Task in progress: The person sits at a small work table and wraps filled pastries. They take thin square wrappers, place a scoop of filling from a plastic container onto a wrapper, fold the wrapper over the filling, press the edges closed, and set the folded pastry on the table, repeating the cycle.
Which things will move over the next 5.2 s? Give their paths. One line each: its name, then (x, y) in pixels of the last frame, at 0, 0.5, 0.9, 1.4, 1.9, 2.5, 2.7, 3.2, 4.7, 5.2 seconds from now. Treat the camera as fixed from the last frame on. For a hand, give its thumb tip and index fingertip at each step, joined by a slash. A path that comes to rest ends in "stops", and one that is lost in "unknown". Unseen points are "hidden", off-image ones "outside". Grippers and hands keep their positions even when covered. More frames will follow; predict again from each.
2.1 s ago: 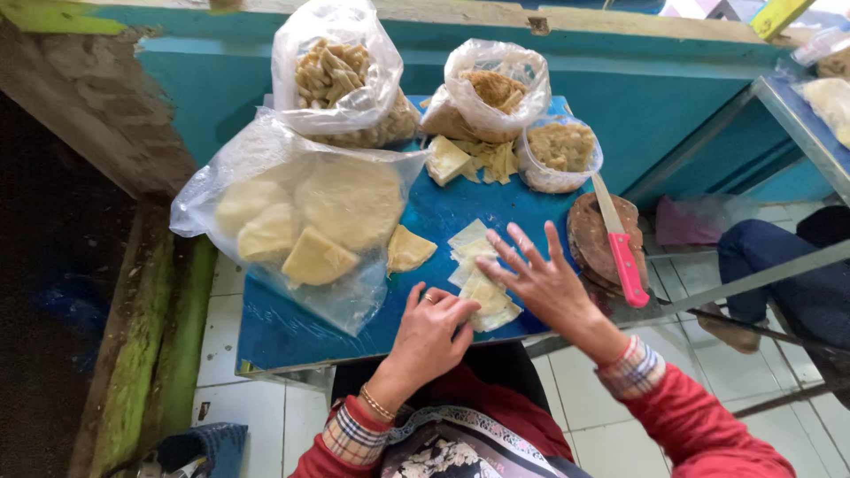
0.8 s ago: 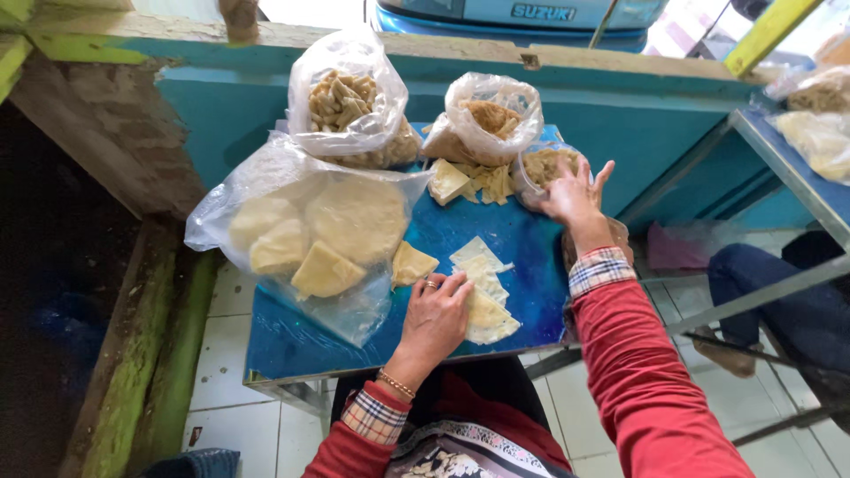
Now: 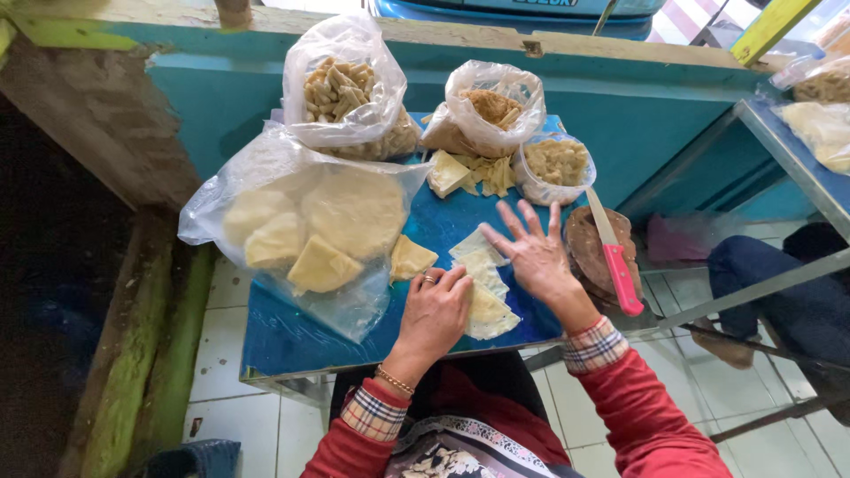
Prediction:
small wooden spoon: (509, 118) (509, 118) (509, 118) (509, 118) (509, 118) (505, 119) (500, 118) (516, 116) (506, 310) (532, 147)
left hand: (466, 297)/(469, 280) (462, 298)/(467, 278) (462, 297)/(468, 278) (469, 313)/(467, 266) (470, 320)/(466, 262) (472, 307)/(468, 267) (466, 311)/(467, 274) (461, 306)/(464, 275) (467, 340)/(479, 321) (476, 348)/(484, 326)
right hand: (519, 252)/(484, 229) (515, 256)/(506, 238) (503, 256)/(477, 238) (524, 320)/(476, 303) (540, 203)/(525, 169) (508, 124)/(514, 117) (499, 115)/(501, 115) (538, 109)/(533, 112) (532, 302)/(525, 301) (569, 140)/(560, 144)

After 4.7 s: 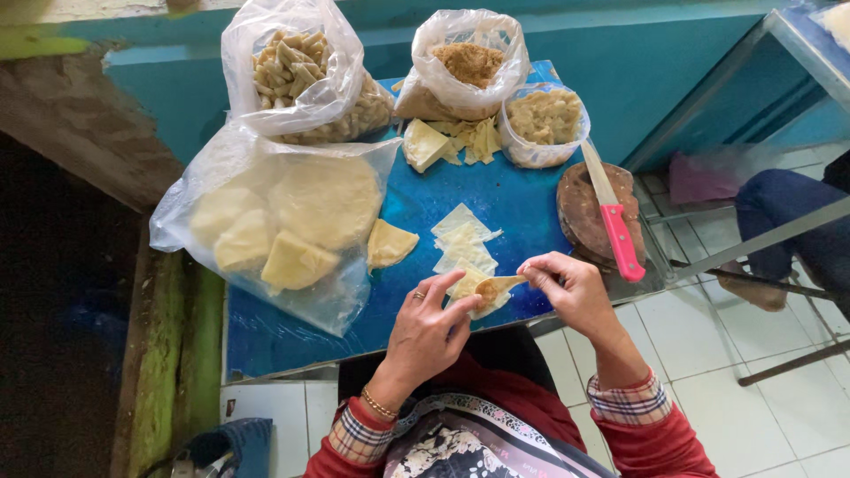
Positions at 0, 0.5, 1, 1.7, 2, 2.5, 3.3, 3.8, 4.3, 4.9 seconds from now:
small wooden spoon: (501, 284) (518, 102) hidden hidden hidden hidden hidden hidden hidden hidden
left hand: (462, 318)/(473, 298) (472, 325)/(478, 303) (460, 323)/(460, 301) (464, 313)/(458, 309) (475, 318)/(470, 312) (466, 305)/(466, 304) (470, 305)/(468, 301) (471, 305)/(469, 307) (472, 296)/(465, 295) (471, 289)/(465, 288)
right hand: (531, 271)/(524, 271) (560, 87)/(551, 93) (491, 143)/(490, 148) (500, 304)/(503, 292) (493, 317)/(491, 293) (484, 308)/(480, 298) (480, 296)/(479, 291) (484, 306)/(490, 299) (483, 304)/(485, 298) (485, 294)/(486, 289)

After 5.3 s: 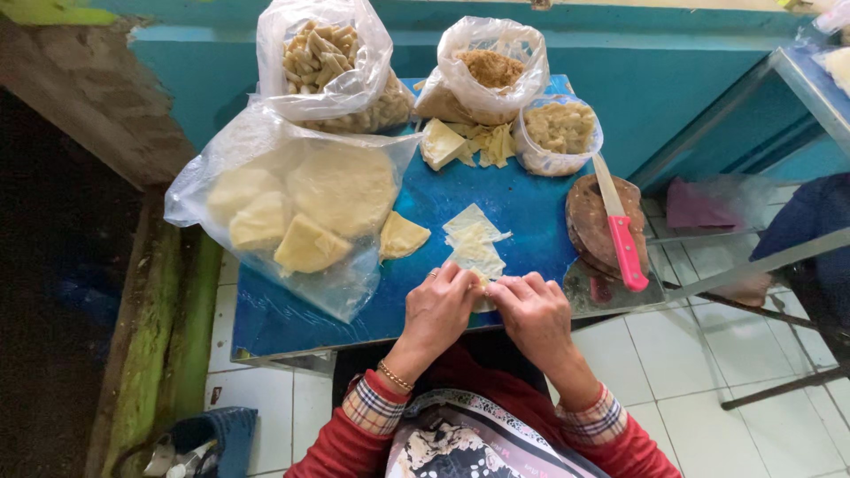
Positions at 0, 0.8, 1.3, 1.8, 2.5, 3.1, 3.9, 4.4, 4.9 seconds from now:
small wooden spoon: hidden hidden hidden (504, 89) (515, 161) (498, 284) (527, 54) (508, 81) (508, 81)
thin pale pastry wrapper: (481, 289) (497, 244) hidden hidden hidden hidden hidden hidden hidden
thin pale pastry wrapper: (477, 263) (477, 263) (477, 263) (477, 263) (477, 263) (477, 263) (477, 263) (477, 263) (481, 279)
left hand: (478, 291)/(473, 284) (480, 297)/(474, 299) (483, 303)/(477, 304) (484, 302)/(476, 301) (457, 281)/(459, 274) (469, 309)/(481, 293) (466, 317)/(473, 299) (460, 312)/(449, 300) (462, 307)/(449, 298)
right hand: (496, 297)/(490, 290) (504, 246)/(498, 231) (475, 35)/(463, 17) (506, 85)/(507, 86) (558, 159)/(551, 162) (528, 279)/(525, 273) (556, 50)/(547, 54) (517, 253)/(520, 256) (501, 311)/(505, 305)

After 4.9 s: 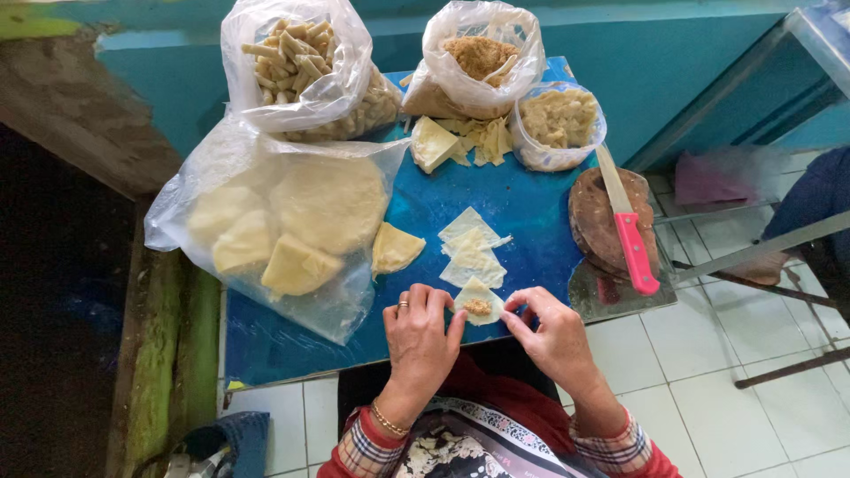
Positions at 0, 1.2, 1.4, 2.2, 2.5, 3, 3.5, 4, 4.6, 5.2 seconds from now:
left hand: (464, 314)/(450, 304) (464, 309)/(453, 310) (465, 316)/(451, 306) (463, 305)/(453, 303) (463, 312)/(453, 307) (472, 323)/(474, 316) (476, 325)/(475, 321) (471, 317)/(470, 317) (478, 318)/(473, 309) (479, 311)/(476, 307)
right hand: (505, 314)/(509, 308) (490, 324)/(489, 309) (490, 325)/(489, 309) (489, 324)/(487, 308) (487, 330)/(484, 309) (487, 326)/(480, 306) (487, 321)/(490, 315) (486, 320)/(486, 313) (492, 318)/(489, 309) (488, 325)/(487, 297)

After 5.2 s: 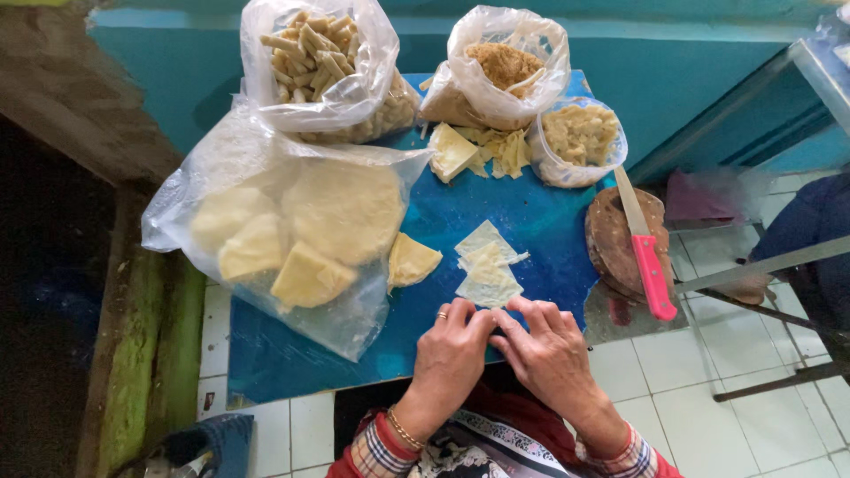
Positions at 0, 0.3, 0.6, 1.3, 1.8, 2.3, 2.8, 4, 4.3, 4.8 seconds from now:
small wooden spoon: (526, 84) (526, 84) (525, 84) (523, 84) (516, 77) (530, 91) (505, 284) (542, 79) (518, 81) (525, 83)
thin pale pastry wrapper: (491, 323) (492, 302) (441, 26) hidden hidden hidden hidden hidden hidden hidden
left hand: (488, 326)/(486, 322) (491, 320)/(479, 313) (490, 325)/(488, 317) (494, 329)/(486, 322) (493, 324)/(484, 321) (489, 322)/(483, 318) (477, 308)/(488, 282) (485, 320)/(482, 292) (465, 303)/(459, 284) (465, 293)/(462, 290)
right hand: (497, 340)/(497, 312) (504, 303)/(500, 292) (459, 50)/(453, 19) (541, 73)/(541, 74) (509, 76)/(508, 74) (553, 92)/(548, 99) (527, 278)/(523, 273) (567, 72)/(566, 73) (520, 86)/(516, 82) (511, 287)/(522, 283)

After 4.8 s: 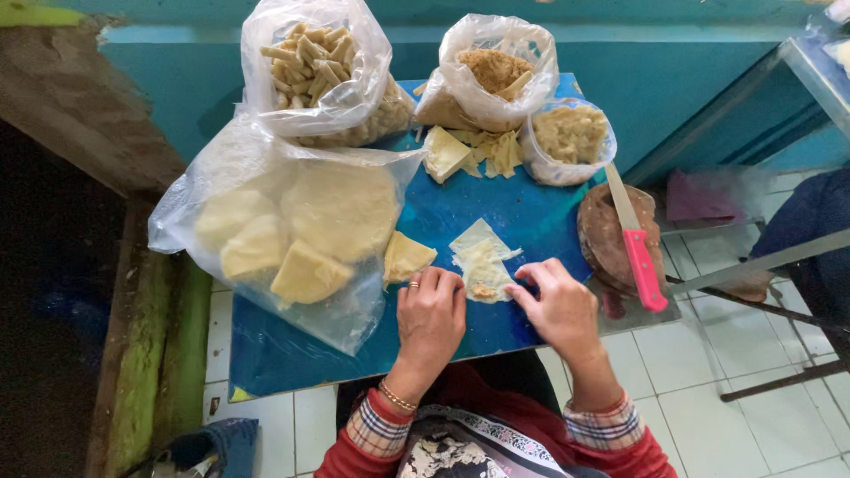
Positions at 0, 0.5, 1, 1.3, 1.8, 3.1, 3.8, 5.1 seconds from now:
thin pale pastry wrapper: (487, 280) (488, 280) (481, 275) (480, 271) (479, 271) (480, 261) (479, 268) (486, 296)
left hand: (462, 291)/(458, 288) (474, 300)/(473, 293) (470, 295)/(473, 292) (476, 287)/(474, 287) (471, 276)/(467, 274) (468, 271)/(472, 269) (471, 274)/(473, 272) (465, 284)/(480, 269)
right hand: (507, 285)/(518, 280) (503, 290)/(511, 284) (488, 305)/(487, 286) (484, 283)/(487, 277) (485, 290)/(483, 280) (494, 265)/(491, 257) (486, 270)/(485, 263) (498, 305)/(492, 295)

